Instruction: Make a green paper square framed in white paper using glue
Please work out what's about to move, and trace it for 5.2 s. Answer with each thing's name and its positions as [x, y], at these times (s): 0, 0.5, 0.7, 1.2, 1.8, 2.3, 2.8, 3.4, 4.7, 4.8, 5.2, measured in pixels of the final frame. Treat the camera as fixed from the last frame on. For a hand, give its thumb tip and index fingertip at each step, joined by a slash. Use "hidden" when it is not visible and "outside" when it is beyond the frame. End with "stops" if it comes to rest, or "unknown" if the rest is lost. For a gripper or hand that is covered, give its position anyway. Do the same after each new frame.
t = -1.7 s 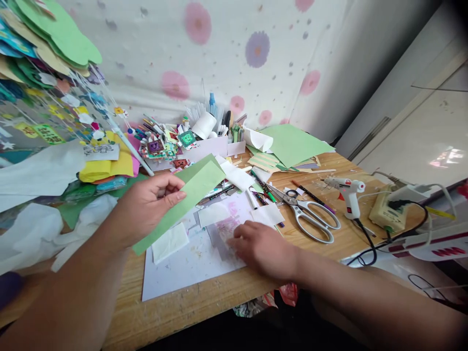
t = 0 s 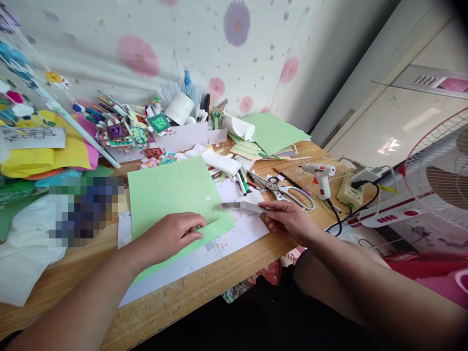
large green paper sheet: [175, 205] [178, 201] [177, 201] [179, 205] [180, 206] [181, 205] [181, 207] [178, 203] [278, 139] [282, 136] [271, 135]
grey utility knife: [245, 207] [249, 220] [250, 222] [252, 227] [225, 244] [186, 267] [153, 301] [254, 201] [253, 205] stops
left hand: [202, 233]/[203, 232] [197, 232]/[216, 227] [198, 234]/[217, 226] [203, 231]/[219, 227] [202, 232]/[220, 228] [204, 237]/[220, 230] [204, 239]/[219, 229] [194, 248]/[200, 237] unknown
right hand: [266, 215]/[258, 206] [263, 223]/[251, 217] [265, 225]/[252, 219] [270, 229]/[256, 225] [245, 247]/[231, 241] [211, 268]/[205, 265] [192, 298]/[174, 288] [268, 205]/[264, 200] unknown

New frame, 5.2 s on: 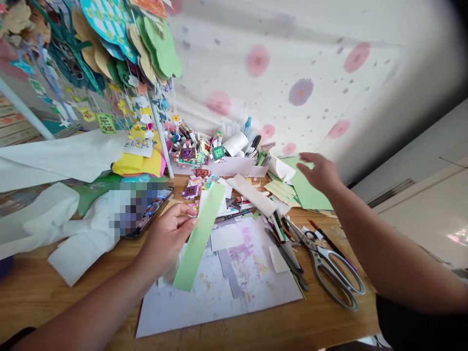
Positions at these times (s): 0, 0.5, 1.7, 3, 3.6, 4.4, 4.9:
green paper strip: [200, 236] [230, 297] [275, 212] [207, 186] [262, 216] [269, 214] [234, 253]
folded white tissue paper: [170, 273] hidden hidden hidden hidden [188, 265] [193, 281]
left hand: [201, 217]/[195, 216] [233, 281]/[236, 266] [222, 258]/[220, 260] [210, 250]/[221, 239] [216, 263]/[229, 249] [177, 278]/[178, 272] [168, 240]/[171, 239]
right hand: [299, 167]/[299, 157] [266, 240]/[272, 247] [309, 231]/[314, 232] [258, 210]/[261, 211] [315, 225]/[316, 224] [315, 233]/[318, 233] [283, 242]/[285, 243]

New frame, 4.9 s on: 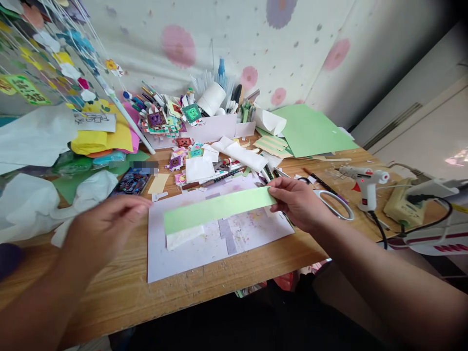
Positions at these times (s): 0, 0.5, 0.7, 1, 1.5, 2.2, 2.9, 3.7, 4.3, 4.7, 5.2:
large silver scissors: [328, 200] [328, 200] [328, 200] [328, 200] [304, 195] [335, 215] [302, 231] [264, 251] [272, 242] [309, 194] [310, 195]
green paper strip: [219, 208] [222, 210] [222, 210] [222, 210] [222, 207] [223, 207] [222, 206] [217, 209] [203, 207] [235, 194] [229, 193]
left hand: [147, 206]/[153, 207] [211, 217]/[221, 211] [212, 222]/[221, 213] [212, 225]/[219, 214] [212, 218]/[219, 214] [213, 217]/[220, 213] [214, 215]/[219, 212] [213, 220]/[218, 211] [209, 212]/[210, 199] [236, 205]/[234, 192] [232, 199]/[231, 188]
right hand: [266, 188]/[270, 190] [245, 193]/[245, 194] [244, 194]/[243, 197] [242, 195]/[242, 198] [307, 183]/[300, 183] [325, 226]/[313, 208] unknown

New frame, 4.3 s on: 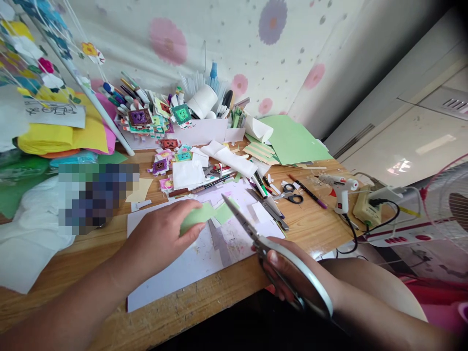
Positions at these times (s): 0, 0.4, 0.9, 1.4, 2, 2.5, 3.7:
large silver scissors: [271, 252] [296, 200] [296, 201] [303, 204] stops
green paper strip: [196, 217] [229, 202] [223, 201] [221, 195] [228, 240] [232, 242] [284, 197]
left hand: [203, 223]/[203, 208] [231, 213]/[227, 200] [226, 207]/[224, 196] [223, 201]/[225, 187] [232, 202]/[233, 194] [227, 205]/[229, 212] [239, 206]/[241, 196]
right hand: [267, 251]/[261, 262] [300, 205]/[299, 194] [303, 207]/[300, 198] [254, 212]/[247, 213] [240, 202]/[245, 196] [235, 208]/[245, 208] [304, 217]/[297, 225]

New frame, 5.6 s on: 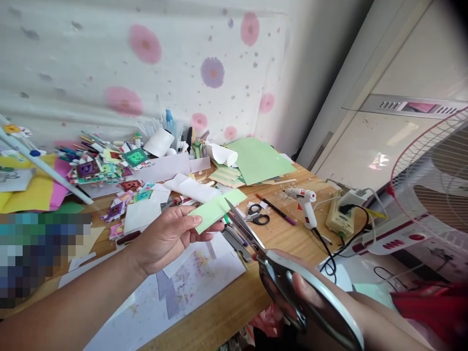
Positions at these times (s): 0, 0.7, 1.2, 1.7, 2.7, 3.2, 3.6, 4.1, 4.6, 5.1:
large silver scissors: hidden [278, 255] [268, 222] [269, 228] stops
green paper strip: [216, 209] [235, 206] [208, 219] [198, 249] [227, 208] [236, 212] [185, 237] [188, 251] stops
left hand: [206, 217]/[217, 212] [226, 214]/[235, 207] [209, 228]/[209, 233] [194, 264]/[190, 271] unknown

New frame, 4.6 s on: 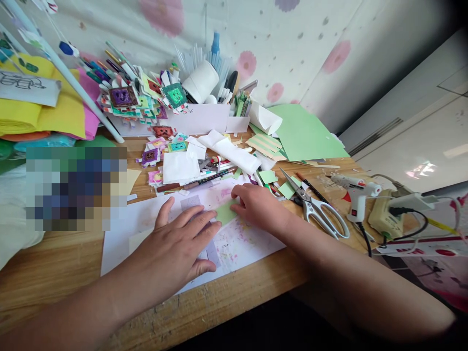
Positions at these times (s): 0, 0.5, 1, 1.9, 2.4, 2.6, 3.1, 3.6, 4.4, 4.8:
green paper strip: [226, 213] [227, 212] [227, 212] [241, 191] [206, 272] [213, 266] [272, 263] [274, 199] [263, 201] [264, 216]
folded white tissue paper: [140, 242] [140, 242] [140, 242] [139, 235] [195, 236] [201, 230] [249, 229] [245, 188] [245, 191] [262, 226]
left hand: [218, 263]/[220, 229] [214, 261]/[219, 230] [185, 203]/[190, 202] [135, 240]/[124, 254] [184, 237]/[173, 255] [163, 231]/[152, 251] [234, 222]/[230, 226] [249, 202]/[245, 207] [249, 208]/[249, 209] [257, 210]/[251, 213]
right hand: [235, 204]/[233, 198] [238, 207]/[231, 201] [265, 202]/[257, 201] [253, 197]/[251, 199] [198, 258]/[207, 267] [211, 246]/[221, 255] [266, 248]/[273, 247] [282, 207]/[280, 205] [278, 206]/[277, 207] [265, 214]/[272, 215]

